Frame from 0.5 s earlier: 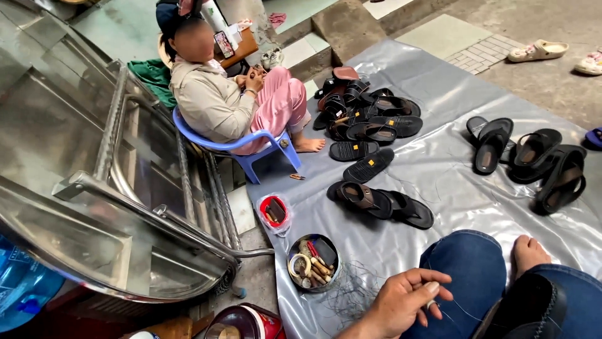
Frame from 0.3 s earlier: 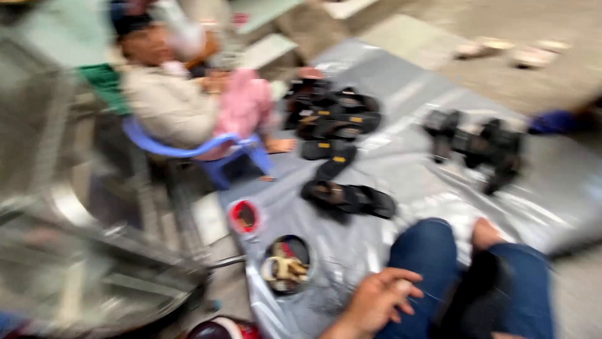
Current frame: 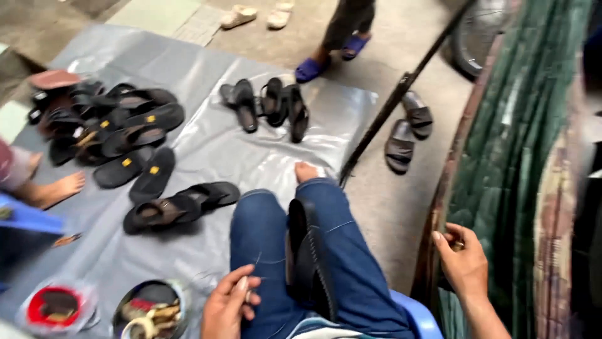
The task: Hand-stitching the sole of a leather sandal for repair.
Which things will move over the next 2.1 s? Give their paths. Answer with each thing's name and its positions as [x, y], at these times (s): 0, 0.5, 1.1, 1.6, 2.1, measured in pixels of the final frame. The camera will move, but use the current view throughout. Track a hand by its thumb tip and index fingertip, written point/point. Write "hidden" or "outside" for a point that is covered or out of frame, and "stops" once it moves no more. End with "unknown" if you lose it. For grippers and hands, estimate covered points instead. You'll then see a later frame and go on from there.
thin stitching thread: [254, 268] [261, 258] [263, 258] [263, 258] hidden
left hand: [246, 284]/[251, 270] [253, 279]/[259, 268] [254, 279]/[259, 268] [255, 279]/[259, 268] outside/[356, 327]
right hand: [437, 240]/[445, 234] [441, 255]/[481, 249] [441, 254]/[484, 248] [440, 254]/[483, 248] [445, 300]/[456, 276]

